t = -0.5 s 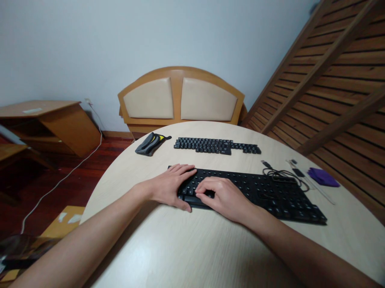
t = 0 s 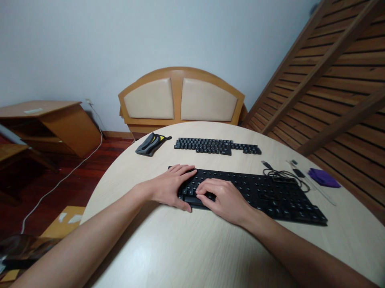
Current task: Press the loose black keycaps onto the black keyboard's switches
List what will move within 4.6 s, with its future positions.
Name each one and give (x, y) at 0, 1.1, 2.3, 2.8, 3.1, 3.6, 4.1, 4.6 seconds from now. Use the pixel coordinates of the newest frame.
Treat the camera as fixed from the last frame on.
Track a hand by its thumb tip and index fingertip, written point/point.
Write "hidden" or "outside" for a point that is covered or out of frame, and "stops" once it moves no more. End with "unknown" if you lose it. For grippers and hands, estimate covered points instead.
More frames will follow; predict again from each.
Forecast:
black keycap: (197, 150) (197, 150) (210, 179) (206, 183) (204, 183) (205, 185) (205, 189) (205, 192)
left hand: (191, 214)/(198, 171) (191, 215)/(199, 172) (203, 193)/(205, 181) (202, 186)/(202, 184) (202, 185)/(200, 184) (204, 185)/(202, 185) (203, 191)/(208, 188) (203, 196)/(207, 192)
right hand: (200, 195)/(198, 198) (202, 157)/(199, 152) (210, 182)/(206, 178) (211, 184)/(205, 183) (210, 187)/(203, 182) (209, 187)/(202, 183) (214, 182)/(208, 182) (214, 183)/(207, 183)

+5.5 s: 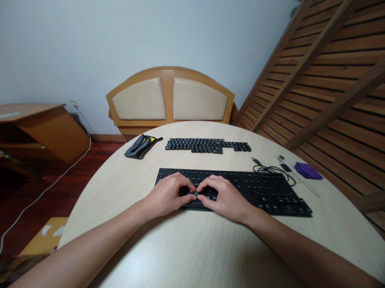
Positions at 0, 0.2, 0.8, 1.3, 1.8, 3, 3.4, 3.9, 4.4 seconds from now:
left hand: (194, 196)/(195, 193) (193, 197)/(195, 192) (192, 216)/(195, 184) stops
right hand: (200, 196)/(197, 193) (200, 195)/(197, 193) (199, 193)/(196, 193) (199, 196)/(197, 197) (198, 196)/(196, 197) (199, 194)/(196, 196) (199, 196)/(197, 199) stops

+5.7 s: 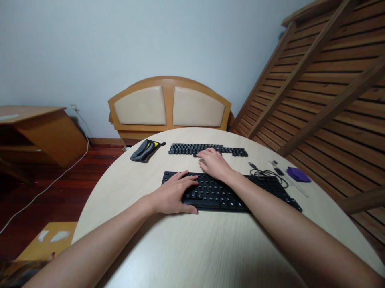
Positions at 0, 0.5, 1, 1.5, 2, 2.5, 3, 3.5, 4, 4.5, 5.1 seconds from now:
black keycap: (194, 156) (194, 156) (193, 159) (205, 172) (209, 183) (209, 189) (208, 187) (208, 184) (204, 192) (202, 195) (201, 196)
left hand: (196, 215)/(199, 185) (197, 215)/(199, 185) (197, 215)/(199, 185) (198, 215)/(199, 184) (201, 192)/(205, 185) (203, 193)/(206, 189) (204, 196)/(205, 186) (205, 215)/(201, 183) (200, 216)/(198, 185) stops
right hand: (200, 162)/(196, 157) (197, 161)/(193, 158) (194, 160)/(190, 159) (206, 174)/(203, 173) (209, 192)/(207, 180) (209, 194)/(208, 181) (209, 189)/(206, 184) (210, 187)/(206, 183) (205, 196)/(201, 192) (205, 197)/(201, 194) (204, 198)/(200, 195)

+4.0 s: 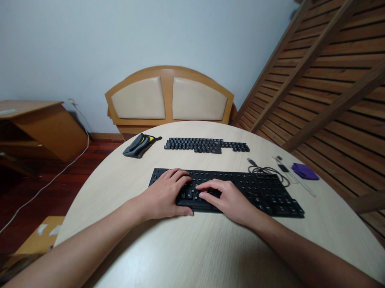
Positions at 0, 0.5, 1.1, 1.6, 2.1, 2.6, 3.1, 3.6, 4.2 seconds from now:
right hand: (200, 194)/(195, 190) (199, 196)/(195, 192) (199, 197)/(195, 194) (199, 196)/(195, 195) (198, 198)/(194, 198) stops

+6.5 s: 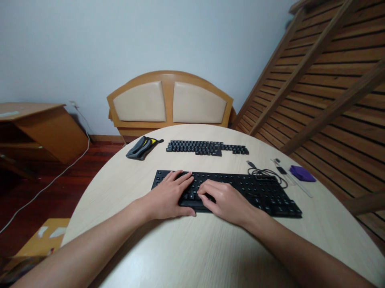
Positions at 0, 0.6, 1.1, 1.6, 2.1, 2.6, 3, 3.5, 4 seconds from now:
black keycap: (197, 153) (197, 153) (195, 155) (202, 158) (202, 159) (208, 170) (208, 188) (209, 190) (207, 187)
left hand: (196, 216)/(194, 178) (196, 216)/(195, 178) (196, 216)/(195, 178) (195, 216)/(195, 178) (196, 216)/(195, 178) (194, 215)/(194, 179) (201, 203)/(200, 181) (202, 194)/(203, 190) (198, 214)/(201, 184)
right hand: (202, 194)/(199, 197) (202, 158)/(199, 155) (196, 157)/(193, 155) (203, 162)/(199, 158) (203, 162)/(200, 157) (207, 172)/(205, 170) (205, 191)/(204, 186) (206, 196)/(203, 189) (207, 191)/(203, 185)

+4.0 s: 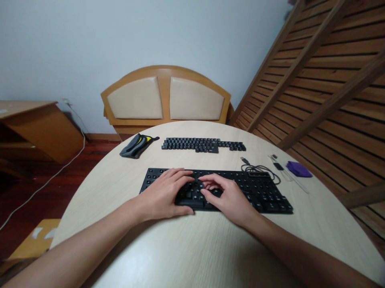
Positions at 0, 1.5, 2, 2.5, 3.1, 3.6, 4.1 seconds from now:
black keycap: (201, 186) (195, 192) stops
right hand: (202, 189)/(199, 183) (198, 195)/(197, 193) stops

